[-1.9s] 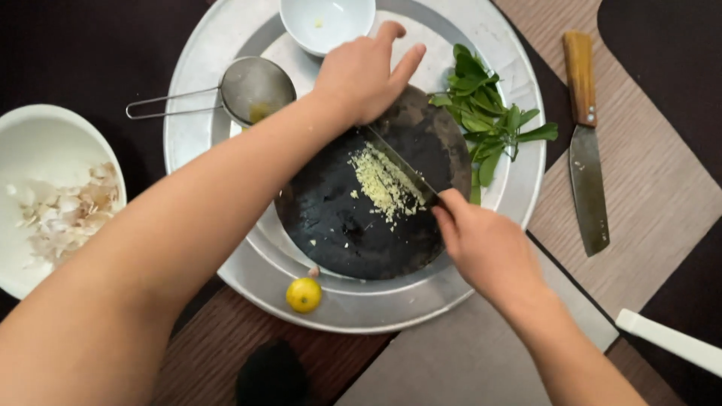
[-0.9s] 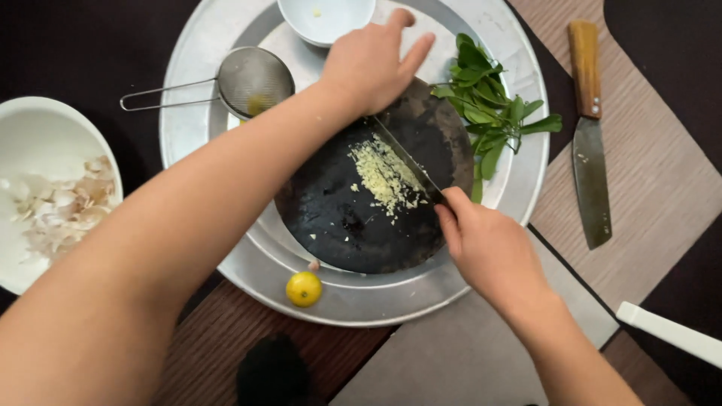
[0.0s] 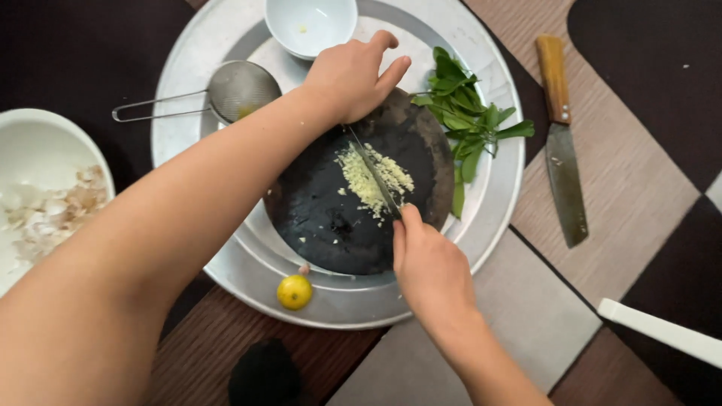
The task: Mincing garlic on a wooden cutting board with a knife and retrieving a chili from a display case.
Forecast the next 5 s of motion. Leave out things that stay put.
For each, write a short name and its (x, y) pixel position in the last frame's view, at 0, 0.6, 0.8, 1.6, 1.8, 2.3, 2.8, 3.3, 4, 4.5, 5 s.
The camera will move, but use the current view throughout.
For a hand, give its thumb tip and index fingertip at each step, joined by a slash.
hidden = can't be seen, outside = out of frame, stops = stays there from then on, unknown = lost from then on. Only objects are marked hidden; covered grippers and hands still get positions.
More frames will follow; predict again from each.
wooden-handled knife with lettered blade: (393, 208) (388, 207) (395, 204) (405, 196) (404, 199) (418, 229) (420, 225) (455, 243) (441, 237) (416, 231) (420, 244)
pile of minced garlic: (375, 178) (375, 178) (375, 178) (375, 178) (375, 178) (390, 179) (388, 171) (385, 172) (384, 176) (369, 170) (374, 170)
left hand: (407, 59)/(391, 44) (401, 72)/(385, 53) (395, 63)/(378, 49) (400, 55)/(382, 46) (389, 55)/(384, 48) (417, 227)/(428, 177) (420, 246)/(425, 179) (402, 231)/(403, 163) (365, 248)/(411, 194) (356, 233)/(410, 203) (345, 211)/(395, 176)
right hand: (397, 228)/(405, 233) (394, 231)/(401, 225) (402, 225)/(410, 217) (411, 215)/(423, 214) (414, 221)/(423, 214) (416, 263)/(450, 243) (420, 257)/(455, 242) (461, 281)/(497, 262) (450, 257)/(444, 261) (423, 242)/(436, 251) (431, 259)/(438, 264)

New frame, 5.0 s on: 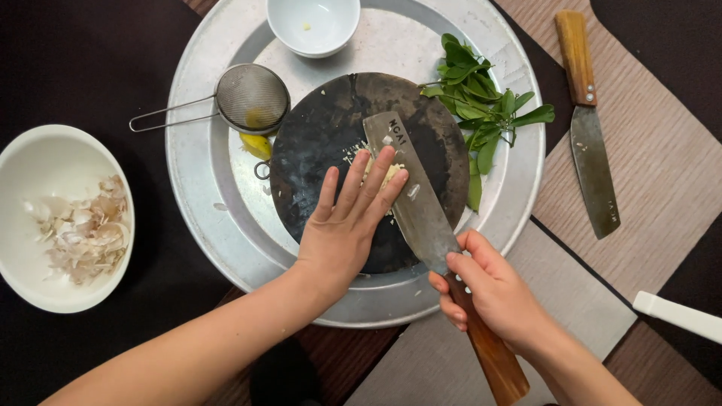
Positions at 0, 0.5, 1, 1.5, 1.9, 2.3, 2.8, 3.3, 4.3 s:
wooden-handled knife with lettered blade: (434, 241) (451, 256) (449, 253) (462, 253) (461, 248) (426, 245) (445, 241) (429, 247) (447, 243)
pile of minced garlic: (380, 168) (382, 181) (366, 164) (394, 172) stops
left hand: (356, 210)/(405, 172) (350, 196)/(389, 152) (380, 213)/(430, 169) (364, 202)/(396, 149) (351, 203)/(378, 138) (325, 193)/(362, 155) (332, 204)/(379, 150) (302, 191)/(372, 154) (383, 238)/(390, 211)
right hand: (446, 256)/(454, 262) (467, 277)/(475, 287) (466, 275)/(474, 286) (477, 277)/(485, 283) (470, 286)/(479, 270) (450, 279)/(443, 254) (456, 270)/(454, 245) (452, 277)/(447, 254) (474, 273)/(461, 249)

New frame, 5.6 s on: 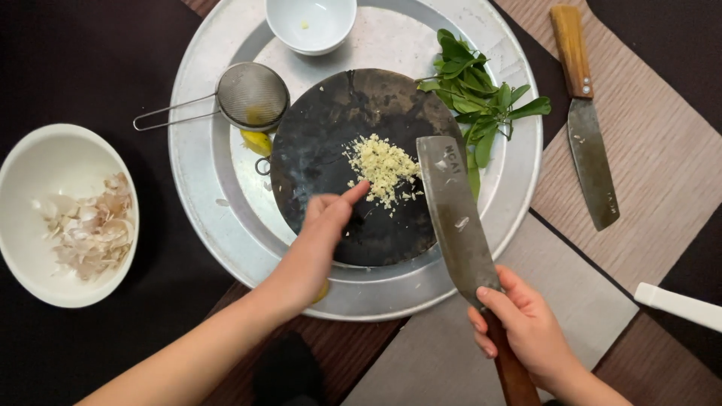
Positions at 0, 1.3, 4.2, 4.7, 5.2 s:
wooden-handled knife with lettered blade: (472, 264) (457, 250) hidden hidden hidden
left hand: (342, 201)/(354, 206) (358, 212)/(369, 203) unknown
right hand: (478, 292)/(493, 298) (493, 280)/(478, 253) unknown

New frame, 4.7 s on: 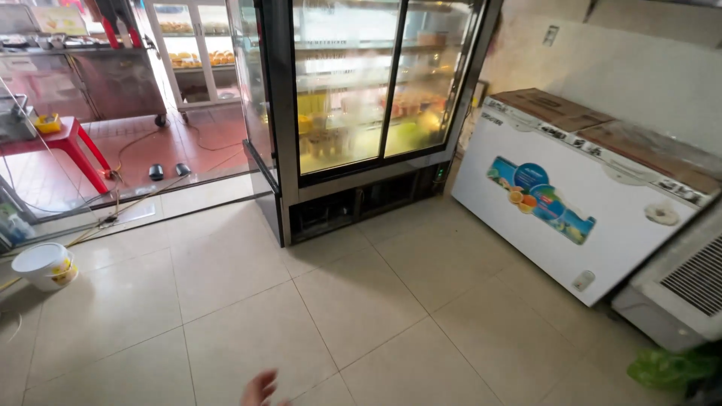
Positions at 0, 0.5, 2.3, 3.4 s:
black-framed sliding glass door: (344, 85) (344, 85) (331, 17) hidden
left hand: (292, 397)/(272, 368) (338, 162)/(334, 147) (320, 20)/(308, 12) (332, 35)/(336, 34)

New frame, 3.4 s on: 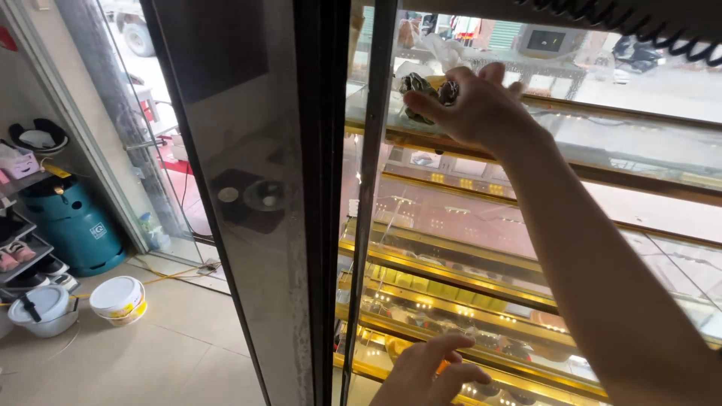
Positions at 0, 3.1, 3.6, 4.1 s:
plastic bag of green chilies: (417, 97) hidden hidden (499, 122)
knotted plastic bag with dark brown contents: (453, 91) (589, 112) stops
right hand: (407, 101)/(448, 79) (409, 85)/(401, 86) (375, 91)/(394, 90) (494, 128)/(492, 132)

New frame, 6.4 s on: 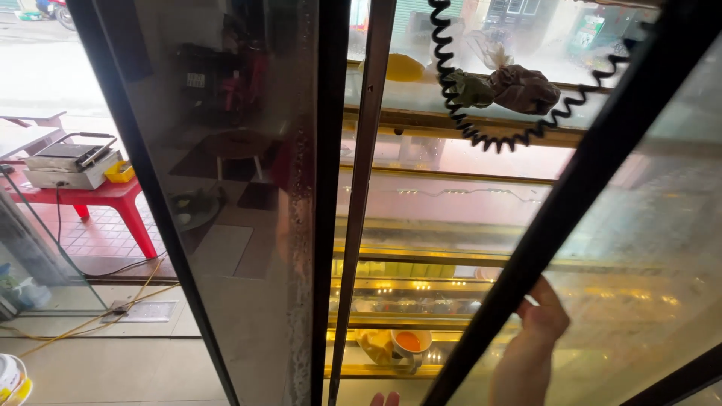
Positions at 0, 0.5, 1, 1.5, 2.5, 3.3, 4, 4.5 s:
black-framed sliding glass door: (620, 271) (526, 273) outside hidden hidden hidden hidden hidden
right hand: (501, 335)/(514, 306) (378, 327)/(374, 272) (322, 339)/(328, 286) unknown

